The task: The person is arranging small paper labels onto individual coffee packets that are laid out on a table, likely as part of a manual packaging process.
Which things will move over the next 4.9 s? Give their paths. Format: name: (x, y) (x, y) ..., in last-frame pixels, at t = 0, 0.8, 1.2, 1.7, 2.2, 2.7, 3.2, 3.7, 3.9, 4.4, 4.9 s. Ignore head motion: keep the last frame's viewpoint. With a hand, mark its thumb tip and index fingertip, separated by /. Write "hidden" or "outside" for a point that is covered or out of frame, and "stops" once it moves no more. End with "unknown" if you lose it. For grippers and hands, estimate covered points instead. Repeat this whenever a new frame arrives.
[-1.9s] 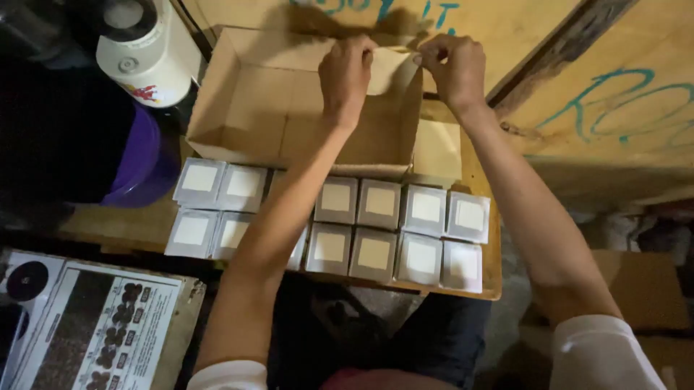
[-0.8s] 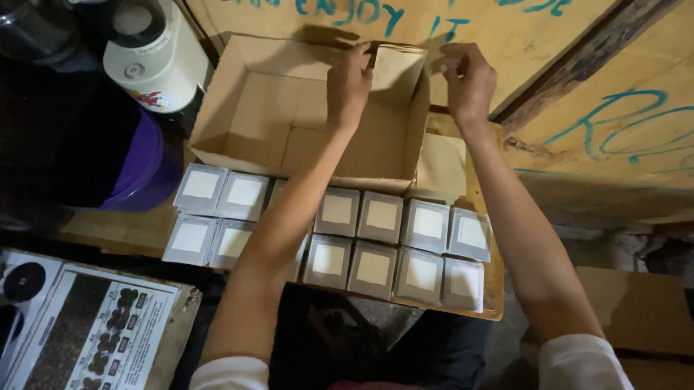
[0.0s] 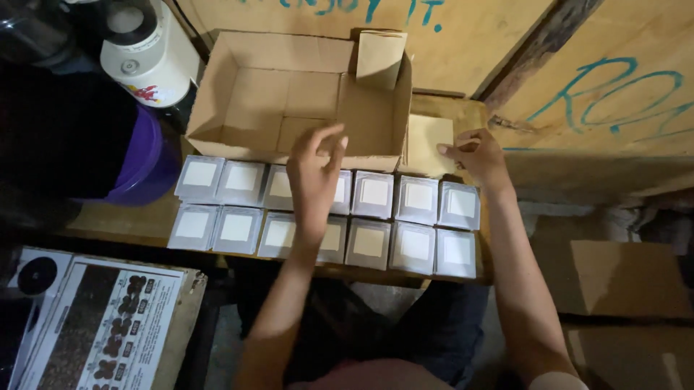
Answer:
small kraft paper envelope: (429, 144) (410, 224) (393, 239) (391, 242) (389, 247) (387, 247) (383, 248) (385, 251) (390, 251) (398, 245) (404, 242)
left hand: (343, 139)/(341, 128) (388, 233)/(384, 230) (366, 242)/(361, 258) (358, 241)/(362, 249) (357, 239)/(359, 262) (342, 237)/(345, 267) (354, 250)/(356, 259) (358, 255)/(358, 262) (365, 256)/(364, 261) (368, 248)/(363, 271) (378, 250)/(373, 241)
right hand: (441, 149)/(461, 140) (450, 221)/(452, 206) (428, 243)/(441, 215) (422, 250)/(440, 219) (424, 249)/(443, 235) (419, 249)/(431, 236) (414, 243)/(418, 249) (406, 253)/(412, 258) (413, 252)/(419, 259) (430, 244)/(427, 246) (439, 243)/(426, 242)

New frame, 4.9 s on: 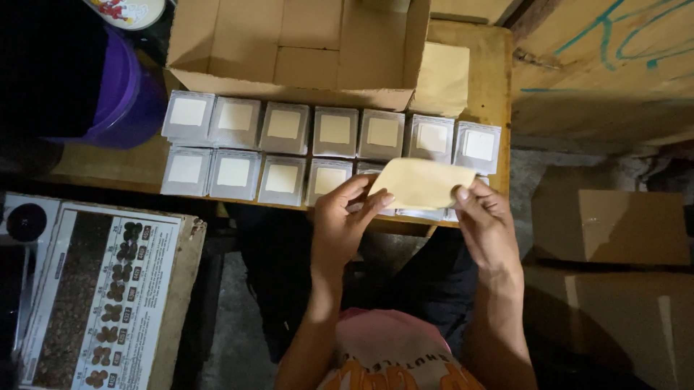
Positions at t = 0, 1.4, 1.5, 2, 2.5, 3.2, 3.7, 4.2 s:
small kraft paper envelope: (421, 184) (372, 178) (374, 178) (369, 170) (382, 175) (365, 172) (370, 172) (373, 170)
left hand: (393, 192)/(386, 183) (386, 204)/(348, 125) (388, 199)/(352, 127) (389, 190)/(348, 129) (404, 197)/(357, 134) (392, 196)/(340, 136) (395, 189)/(346, 135) (398, 190)/(345, 135)
right hand: (459, 186)/(444, 185) (386, 234)/(387, 208) (387, 230)/(389, 202) (390, 227)/(393, 204) (409, 218)/(413, 206) (477, 191)/(480, 184) (464, 202)/(500, 196) (477, 210)/(497, 210)

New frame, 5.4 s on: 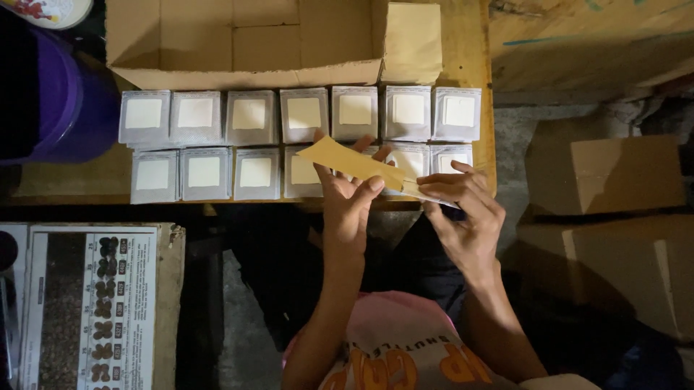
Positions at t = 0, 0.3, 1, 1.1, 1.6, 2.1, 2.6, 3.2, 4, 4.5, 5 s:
small kraft paper envelope: (356, 166) (353, 165) (353, 163) (356, 164) (363, 164) (353, 168) (362, 169) (377, 160) (463, 126) outside outside
white drip coffee filter bag: (432, 195) (426, 193) (415, 192) (416, 193) (421, 199) (404, 200) hidden hidden hidden hidden hidden
left hand: (384, 179)/(321, 132) (382, 176)/(319, 131) (383, 178)/(324, 133) (387, 181)/(324, 134) (386, 178)/(340, 136) (374, 182)/(338, 133) (387, 177)/(352, 129) (380, 157)/(380, 125) (405, 112)/(385, 85) outside outside
right hand: (418, 192)/(423, 193) (417, 192)/(416, 189) (426, 194)/(407, 189) (428, 195)/(410, 189) (406, 205)/(431, 189) (408, 195)/(412, 191) (416, 187)/(416, 158) (425, 198)/(451, 174) (445, 120)/(463, 104) outside outside

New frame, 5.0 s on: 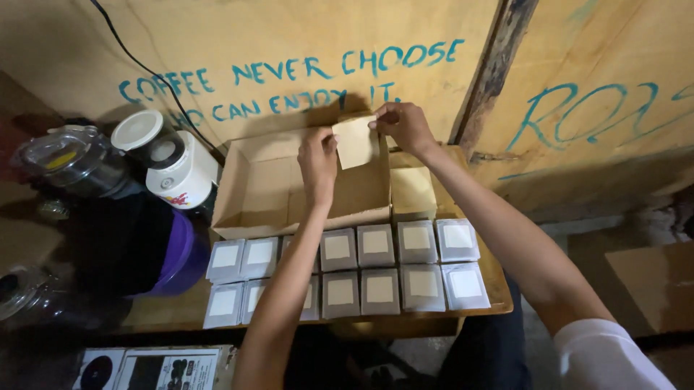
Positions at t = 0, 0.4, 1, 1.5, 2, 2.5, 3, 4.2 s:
small kraft paper envelope: (413, 191) (413, 191) (413, 191) (413, 191) (426, 181) (418, 224) (401, 248) (388, 256)
left hand: (335, 138)/(336, 134) (340, 136)/(343, 129) (343, 141)/(340, 129) (359, 158)/(350, 143) (376, 198)/(369, 183) (398, 230)/(399, 229) (372, 244)/(382, 248) (360, 251)/(365, 251)
right hand: (372, 128)/(371, 118) (378, 122)/(377, 116) (379, 124)/(383, 113) (428, 170)/(435, 166) (438, 186)/(451, 177) (422, 231)/(428, 218) (428, 255)/(440, 229) (409, 260)/(422, 244)

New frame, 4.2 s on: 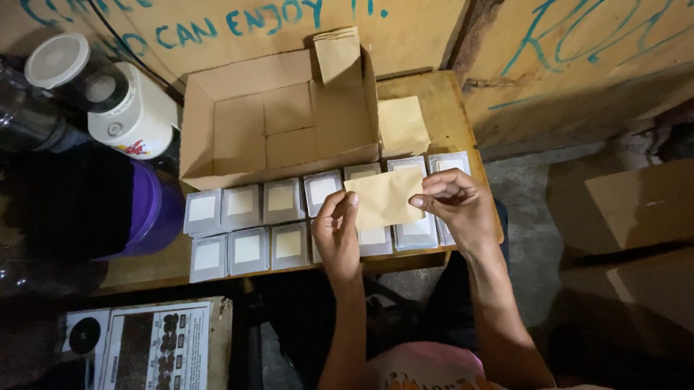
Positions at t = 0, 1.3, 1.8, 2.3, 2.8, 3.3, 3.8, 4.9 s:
small kraft paper envelope: (384, 198) (416, 188) (412, 200) (402, 206) (387, 205) (378, 198) (376, 194) (388, 190)
white drip coffee filter bag: (447, 230) (447, 230) (447, 230) (447, 230) (447, 230) (447, 230) (467, 221) (444, 208)
left hand: (355, 196)/(360, 195) (381, 208)/(376, 196) (379, 204)/(370, 185) (359, 200)/(364, 195) (388, 203)/(365, 171) (371, 196)/(357, 170) (367, 193)/(354, 169) (384, 185)/(366, 163)
right hand: (410, 202)/(423, 183) (450, 184)/(445, 190) (443, 194)/(436, 200) (429, 215)/(413, 202) (406, 244)/(411, 244) (468, 228)/(486, 212) (459, 234)/(488, 223) (445, 208)/(440, 200)

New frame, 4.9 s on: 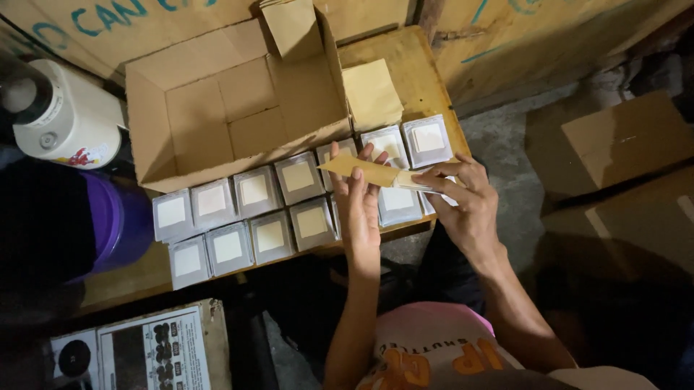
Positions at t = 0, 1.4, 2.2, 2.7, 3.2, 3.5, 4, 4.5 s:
small kraft paper envelope: (363, 171) (371, 176) (373, 172) (365, 169) (337, 180) (346, 179) stops
white drip coffee filter bag: (423, 184) (415, 196) (420, 190) (401, 191) (357, 198) (362, 196) (364, 193) hidden
left hand: (358, 168)/(336, 145) (353, 164)/(339, 150) (376, 167)/(339, 147) (372, 169)/(336, 147) (333, 181)/(309, 160) (342, 182)/(318, 161) (341, 181)/(323, 160) (346, 181)/(326, 160)
right hand: (424, 185)/(417, 177) (415, 201)/(397, 189) (418, 191)/(406, 180) (397, 183)/(394, 182) (369, 190)/(369, 188) (371, 190)/(375, 185) (375, 185)/(374, 185) (381, 186)/(381, 180)

